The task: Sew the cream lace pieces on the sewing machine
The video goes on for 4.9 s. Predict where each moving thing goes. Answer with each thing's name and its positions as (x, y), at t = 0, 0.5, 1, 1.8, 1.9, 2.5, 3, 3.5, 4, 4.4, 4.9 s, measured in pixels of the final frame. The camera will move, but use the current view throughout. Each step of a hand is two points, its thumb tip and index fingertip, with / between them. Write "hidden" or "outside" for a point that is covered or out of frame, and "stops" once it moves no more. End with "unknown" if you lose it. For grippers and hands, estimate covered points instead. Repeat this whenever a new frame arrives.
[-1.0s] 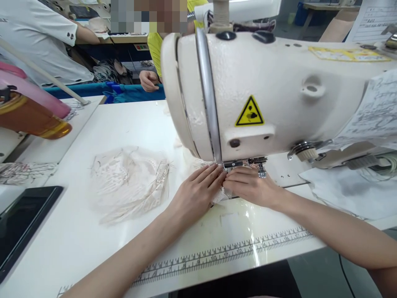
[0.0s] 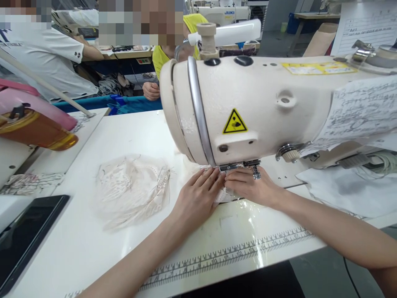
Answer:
cream lace piece: (221, 184) (222, 183) (218, 182) (217, 180) (218, 180) (217, 177) (217, 174) (216, 175) (217, 182) (210, 180) (215, 181)
left hand: (215, 193)/(224, 176) (221, 191)/(226, 175) (213, 192)/(224, 180) (217, 192)/(221, 177) (217, 192)/(221, 176) (219, 190)/(222, 175) (218, 187)/(222, 172) (218, 189)/(223, 184) (210, 186)/(218, 180) (214, 192)/(211, 198) (217, 199)/(223, 179)
right hand: (233, 181)/(228, 185) (234, 179)/(229, 182) (233, 183)/(221, 187) (233, 185)/(222, 188) (233, 185)/(223, 187) (231, 179)/(229, 178) (232, 175)/(229, 175) (236, 178)/(226, 181) (230, 184)/(224, 188) (225, 199)/(223, 202) (225, 199)/(222, 203)

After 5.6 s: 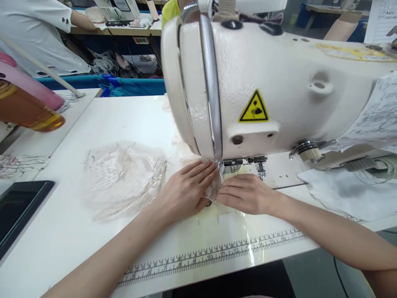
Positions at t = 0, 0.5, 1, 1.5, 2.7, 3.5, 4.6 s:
cream lace piece: (215, 177) (217, 177) (218, 177) (213, 170) (209, 164) (204, 162) (199, 158)
left hand: (208, 190)/(220, 171) (217, 191)/(221, 170) (220, 192)/(222, 168) (220, 189)/(224, 179) (217, 186)/(223, 170) (215, 183)/(225, 172) (216, 181)/(219, 166)
right hand: (223, 196)/(221, 199) (233, 185)/(227, 192) (237, 177)/(234, 183) (234, 181)/(226, 185) (235, 172)/(225, 172) (232, 170)/(226, 166) (228, 178)/(221, 167)

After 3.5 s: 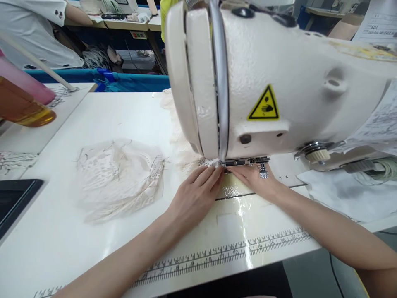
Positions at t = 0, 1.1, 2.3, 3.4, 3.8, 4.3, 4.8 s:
cream lace piece: (205, 162) (199, 158) (192, 152) (192, 152) hidden hidden hidden
cream lace piece: (121, 180) (121, 180) (113, 185) (211, 235) (208, 230) (218, 236) (213, 227)
cream lace piece: hidden hidden hidden hidden (128, 182) (115, 179) (115, 179)
left hand: (215, 184)/(225, 173) (216, 181)/(219, 166) (125, 174)/(120, 158) (200, 217)/(208, 195) (91, 173)/(95, 173) (229, 223)/(231, 198) (217, 180)/(217, 182)
right hand: (232, 171)/(225, 167) (228, 178)/(221, 168) (232, 178)/(230, 174) (232, 200)/(220, 207) (232, 204)/(223, 213) (236, 193)/(223, 198) (240, 181)/(229, 182)

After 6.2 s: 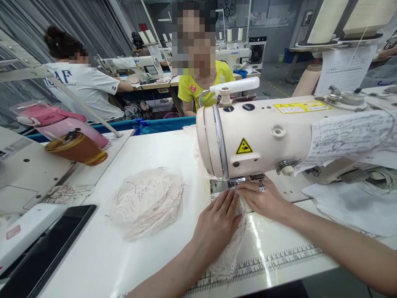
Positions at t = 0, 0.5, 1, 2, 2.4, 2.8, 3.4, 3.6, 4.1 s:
cream lace piece: (230, 232) (228, 229) (226, 222) (226, 222) (227, 221) (225, 208) (229, 205) (228, 201) (225, 200)
left hand: (240, 213)/(238, 195) (239, 211)/(238, 192) (237, 206)/(236, 188) (237, 205)/(236, 187) (241, 210)/(238, 201) (220, 246)/(230, 233) (233, 227)/(231, 219) (231, 211)/(237, 214) (225, 211)/(231, 213)
right hand: (246, 190)/(236, 191) (249, 192)/(237, 187) (250, 190)/(234, 184) (248, 189)/(233, 184) (248, 198)/(241, 203) (248, 205)/(241, 209) (247, 206)/(244, 209) (245, 207)/(245, 210) (241, 212)/(241, 213)

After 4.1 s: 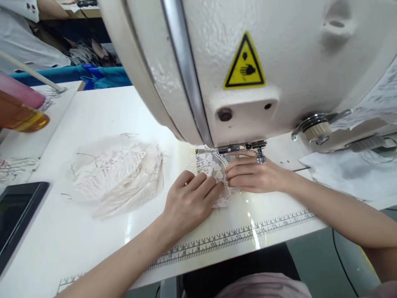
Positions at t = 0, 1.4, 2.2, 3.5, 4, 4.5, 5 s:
cream lace piece: (212, 174) (209, 170) (210, 168) (208, 162) (209, 160) (208, 161) (207, 162)
left hand: (213, 186)/(219, 187) (219, 188)/(223, 183) (203, 181)/(216, 170) (216, 173)/(222, 158) (210, 173)/(218, 169) (208, 174)/(217, 171) (197, 175)/(209, 169)
right hand: (232, 186)/(231, 187) (231, 182)/(226, 181) (226, 175)/(220, 180) (234, 160)/(222, 164) (230, 167)/(218, 169) (223, 174)/(217, 174) (225, 174)/(217, 174)

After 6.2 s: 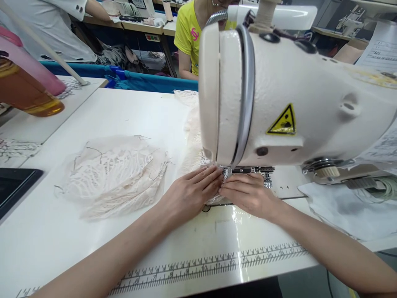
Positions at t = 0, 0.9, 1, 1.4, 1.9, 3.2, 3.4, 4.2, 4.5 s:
cream lace piece: (216, 179) (217, 180) (218, 180) (218, 181) (218, 182) (219, 185) (222, 185) (221, 182) (219, 179)
left hand: (210, 188)/(225, 180) (207, 189)/(227, 179) (208, 189)/(228, 178) (209, 195)/(228, 183) (208, 195)/(226, 180) (214, 191)/(229, 176) (221, 192)/(229, 175) (223, 192)/(233, 178) (218, 192)/(227, 179)
right hand: (231, 191)/(218, 194) (231, 191)/(220, 194) (231, 191)/(220, 194) (232, 191)/(222, 194) (230, 191)/(221, 196) (234, 187)/(225, 191) (238, 186)/(229, 189) (238, 184)/(235, 183) (241, 185)/(231, 188)

